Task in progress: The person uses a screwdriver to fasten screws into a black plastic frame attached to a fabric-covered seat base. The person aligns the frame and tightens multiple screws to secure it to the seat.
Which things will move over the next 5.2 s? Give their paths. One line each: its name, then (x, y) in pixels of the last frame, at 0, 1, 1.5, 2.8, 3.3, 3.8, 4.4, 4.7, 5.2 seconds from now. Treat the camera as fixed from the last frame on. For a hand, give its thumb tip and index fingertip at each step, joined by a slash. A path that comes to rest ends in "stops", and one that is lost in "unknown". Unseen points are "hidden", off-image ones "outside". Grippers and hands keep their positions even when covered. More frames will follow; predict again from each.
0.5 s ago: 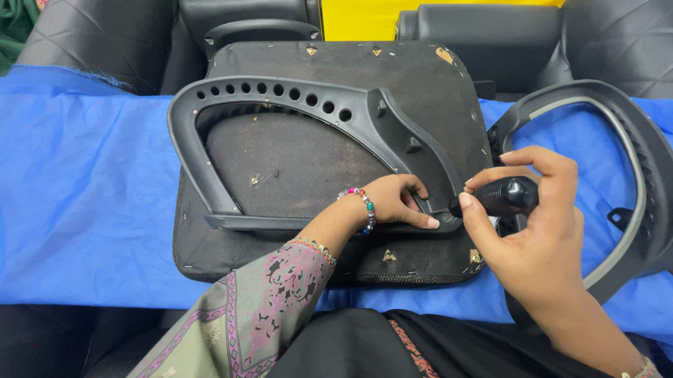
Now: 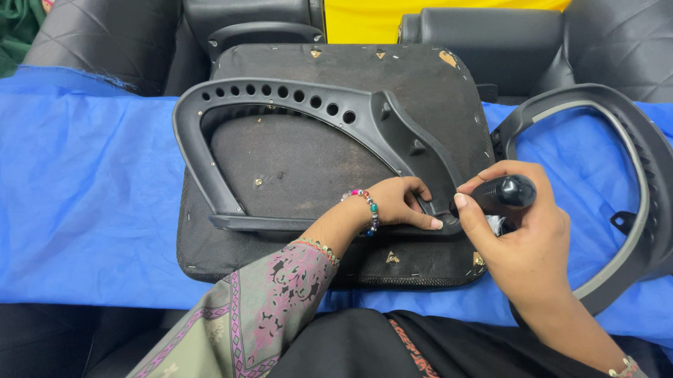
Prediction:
black-handled screwdriver: (496, 195) (497, 183) (491, 176) (504, 195) (505, 199) (502, 203) (503, 202) (500, 211) (497, 199)
left hand: (436, 229)/(426, 201) (434, 220)/(424, 218) (431, 216)/(425, 212) (436, 221)/(415, 215) (438, 222)/(415, 216) (439, 218)/(414, 218) (437, 219)/(412, 218) (437, 219)/(414, 218) (436, 217)/(419, 214)
right hand: (461, 201)/(487, 176) (446, 200)/(445, 199) (440, 206)/(452, 197) (442, 202)/(444, 204) (440, 200)/(448, 202) (443, 201)/(445, 204) (441, 199)/(444, 204) stops

